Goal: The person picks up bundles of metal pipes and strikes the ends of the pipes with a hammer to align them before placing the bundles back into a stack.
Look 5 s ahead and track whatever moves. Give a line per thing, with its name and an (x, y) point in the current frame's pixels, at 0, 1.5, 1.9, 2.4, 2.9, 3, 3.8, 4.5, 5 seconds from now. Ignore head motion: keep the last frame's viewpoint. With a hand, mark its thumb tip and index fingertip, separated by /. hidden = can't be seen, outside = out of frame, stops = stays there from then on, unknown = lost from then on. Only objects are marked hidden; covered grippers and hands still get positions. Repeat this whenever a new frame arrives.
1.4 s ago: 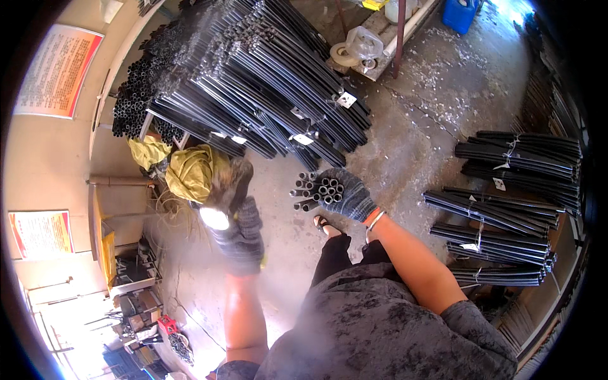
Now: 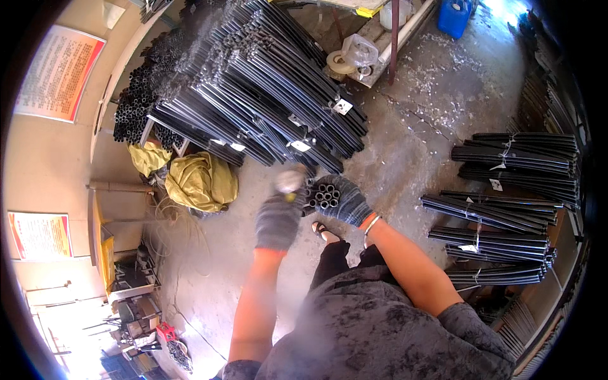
hammer with yellow handle: (290, 188) (288, 192) (303, 199) (297, 189) (340, 180) (339, 181) (295, 105) (284, 162) (271, 158)
bundle of dark metal pipes: (322, 197) (319, 190) (323, 192) (317, 186) (317, 178) (314, 179) (300, 186) (303, 178) (305, 176)
left hand: (290, 199)/(284, 185) (312, 196)/(306, 186) (316, 199)/(311, 195) (311, 183)/(304, 168) (323, 201)/(292, 162) (323, 209)/(292, 165) (299, 187)/(300, 174) (305, 177)/(307, 165) (310, 173)/(307, 162)
right hand: (319, 205)/(319, 188) (313, 199)/(315, 184) (313, 201)/(314, 184) (308, 207)/(307, 176) (323, 190)/(329, 164) (324, 193)/(330, 167) (284, 146)/(280, 129) (294, 175)/(278, 153) (278, 172)/(269, 153)

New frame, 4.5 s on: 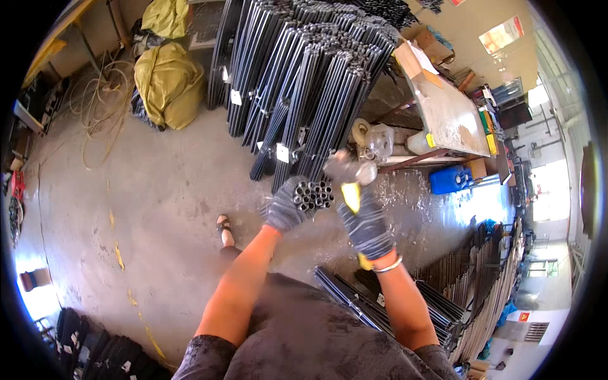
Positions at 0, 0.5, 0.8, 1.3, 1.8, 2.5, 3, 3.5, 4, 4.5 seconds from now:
hammer with yellow handle: (351, 188) (355, 179) (333, 197) (332, 191) (357, 197) (425, 212) (374, 225) (336, 217) (335, 200) (350, 175)
bundle of dark metal pipes: (310, 197) (306, 194) (306, 195) (304, 191) (300, 188) (311, 191) (316, 191) (314, 193) stops
left hand: (314, 199)/(322, 190) (314, 196)/(318, 187) (317, 202)/(319, 190) (316, 199)/(315, 185) (297, 179)/(299, 170) (322, 198)/(313, 180) (323, 196)/(309, 176) (324, 195)/(311, 176) (324, 196)/(316, 177) (318, 193)/(311, 177)
right hand: (346, 204)/(357, 179) (347, 193)/(358, 175) (336, 200)/(343, 185) (328, 196)/(340, 176) (347, 217)/(355, 206) (369, 215)/(377, 204) (352, 230)/(360, 215) (338, 227)/(342, 214) (329, 216)/(327, 206) (336, 201)/(340, 191)

